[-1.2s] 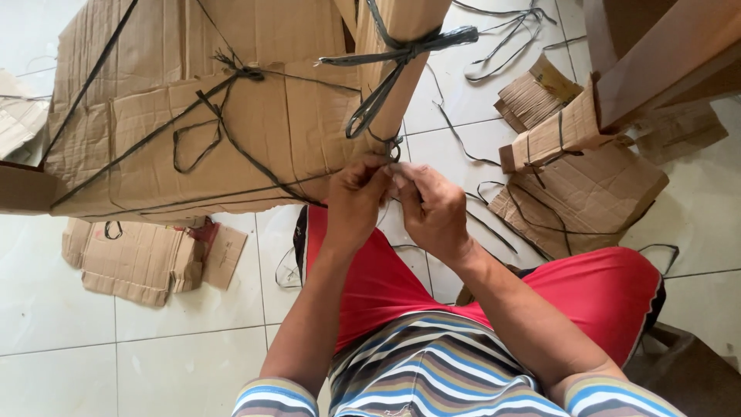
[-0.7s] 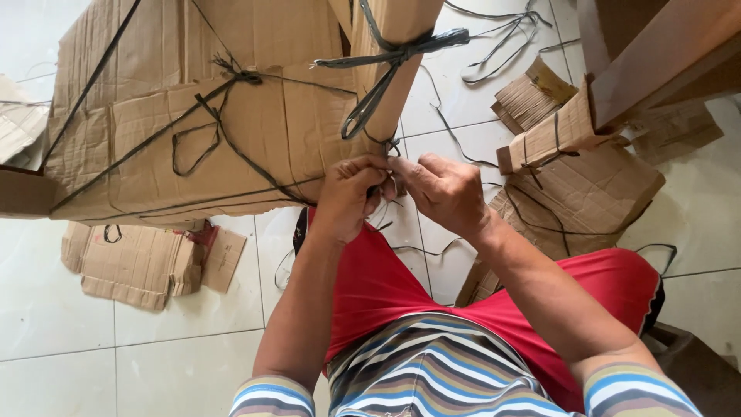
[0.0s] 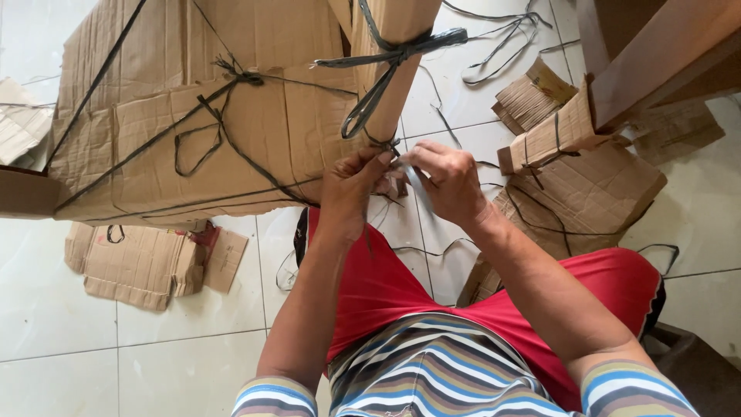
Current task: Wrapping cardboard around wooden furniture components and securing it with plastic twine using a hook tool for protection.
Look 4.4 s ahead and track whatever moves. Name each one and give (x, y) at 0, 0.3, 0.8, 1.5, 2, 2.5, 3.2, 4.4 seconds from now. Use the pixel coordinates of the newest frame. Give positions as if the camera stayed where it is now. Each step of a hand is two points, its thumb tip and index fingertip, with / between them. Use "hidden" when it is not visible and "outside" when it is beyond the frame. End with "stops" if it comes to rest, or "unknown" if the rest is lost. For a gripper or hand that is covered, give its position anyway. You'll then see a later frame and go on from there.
left hand: (392, 154)/(394, 155) (389, 158)/(389, 160) (387, 158)/(386, 158) (381, 167)/(363, 154) (340, 145)/(321, 147) (328, 133)/(306, 140) (412, 129)/(389, 102) (395, 145)/(357, 108)
right hand: (395, 163)/(401, 169) (380, 162)/(392, 174) (393, 163)/(406, 160) (385, 173)/(394, 158) (408, 158)/(411, 144) (427, 145)/(420, 149) (462, 217)/(456, 211) (474, 219)/(465, 217)

